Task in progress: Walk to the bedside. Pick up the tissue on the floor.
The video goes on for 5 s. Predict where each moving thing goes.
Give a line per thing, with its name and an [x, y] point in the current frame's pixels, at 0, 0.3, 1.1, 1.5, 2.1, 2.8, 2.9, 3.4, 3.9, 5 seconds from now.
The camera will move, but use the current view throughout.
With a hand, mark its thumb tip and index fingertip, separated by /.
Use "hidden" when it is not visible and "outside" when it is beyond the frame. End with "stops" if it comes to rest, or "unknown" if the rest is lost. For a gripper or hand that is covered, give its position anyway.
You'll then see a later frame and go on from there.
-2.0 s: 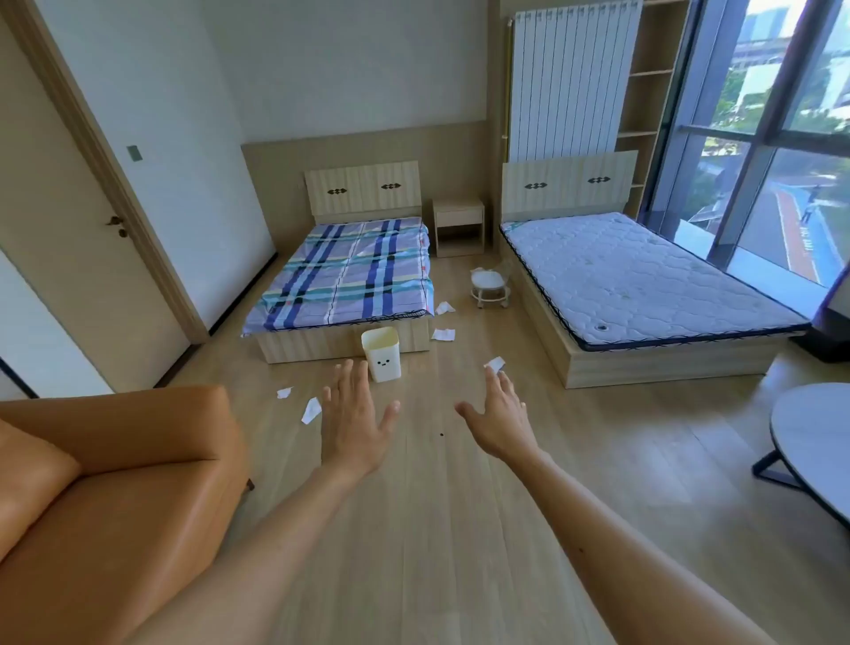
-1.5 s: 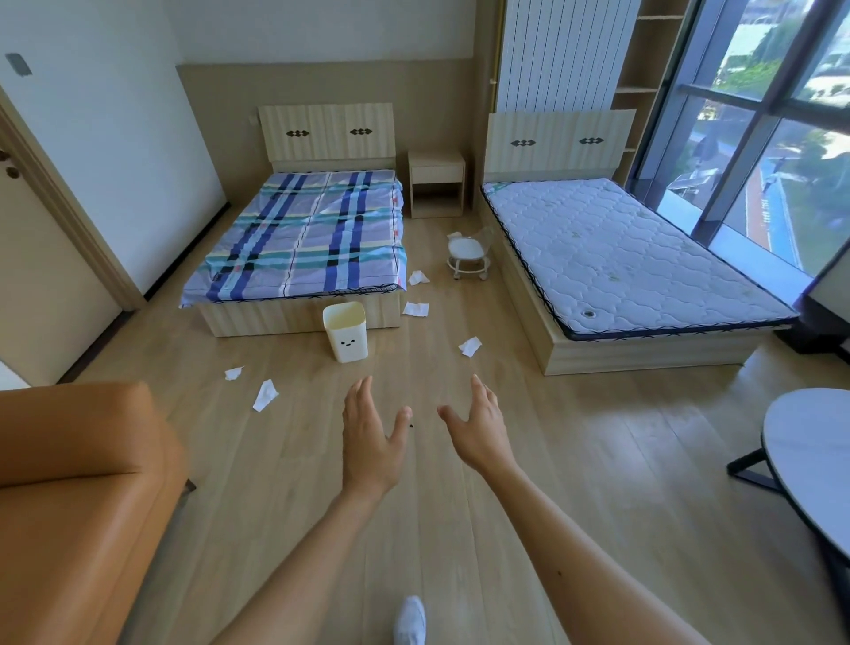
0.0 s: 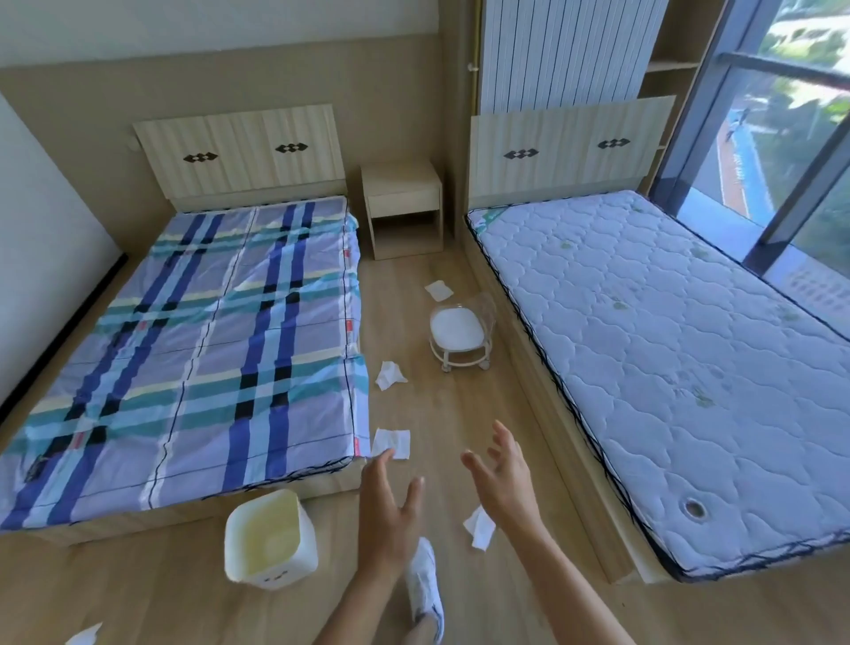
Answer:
left hand: [418, 475]/[398, 448] [410, 328]/[397, 313] [404, 183]/[395, 177] [411, 170]/[406, 165] [441, 150]/[444, 146] [451, 184]/[462, 187] [446, 192]/[456, 196] [433, 251]/[441, 258] [434, 292]/[443, 295] [435, 297]/[442, 299]
right hand: [464, 451]/[496, 420] [445, 321]/[469, 309] [426, 185]/[439, 185] [431, 177]/[443, 181] [455, 169]/[465, 179] [458, 201]/[463, 214] [452, 206]/[456, 219] [433, 255]/[434, 267] [411, 308]/[411, 319] [421, 307]/[423, 319]

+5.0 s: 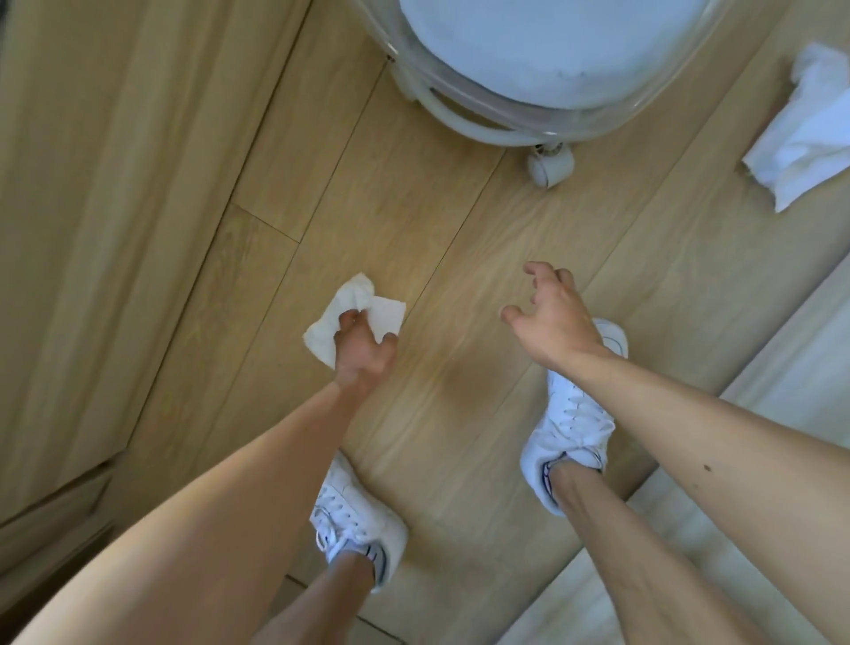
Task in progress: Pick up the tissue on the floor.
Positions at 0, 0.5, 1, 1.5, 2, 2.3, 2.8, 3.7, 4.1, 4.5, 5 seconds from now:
white tissue: [353, 319] [707, 233] outside outside outside hidden outside hidden outside hidden hidden
white tissue: [806, 133] [806, 133] [806, 133] [827, 120] outside outside hidden hidden hidden hidden hidden
left hand: [391, 331]/[363, 317] [652, 241]/[659, 210] outside outside outside outside outside unknown
right hand: [504, 305]/[526, 265] [703, 202]/[721, 180] outside [760, 139]/[782, 132] outside unknown

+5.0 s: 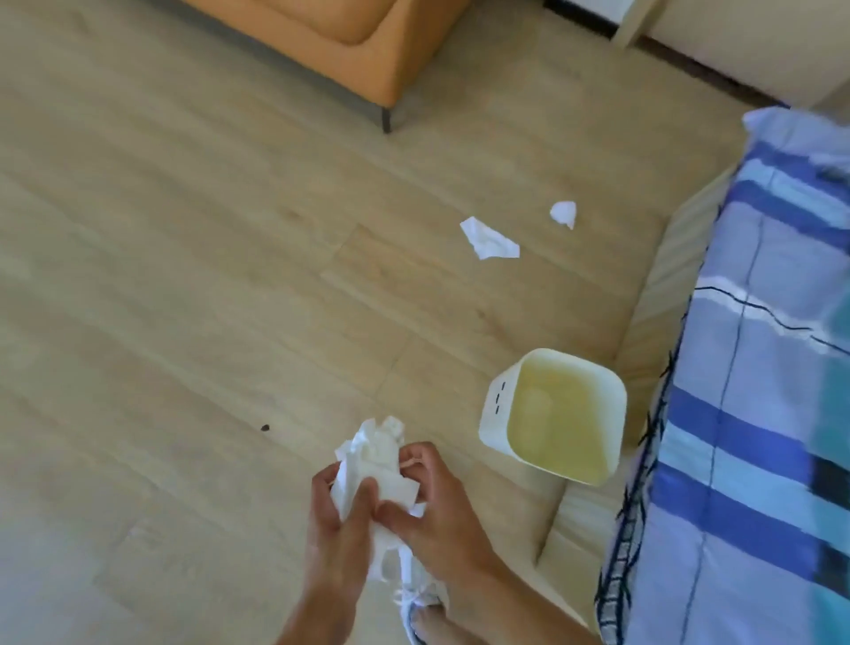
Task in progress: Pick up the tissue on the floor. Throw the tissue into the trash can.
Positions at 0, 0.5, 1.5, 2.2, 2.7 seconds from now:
white tissue: [376, 479] [512, 287] [514, 208] [504, 225] [646, 254]
left hand: [369, 483]/[356, 465] [504, 286]/[508, 288] [569, 164]/[551, 174] [558, 216]/[563, 218] [649, 244]/[636, 253]
right hand: [374, 507]/[387, 472] [485, 296]/[508, 283] [519, 221]/[526, 217] [497, 237]/[507, 236] [624, 250]/[644, 260]

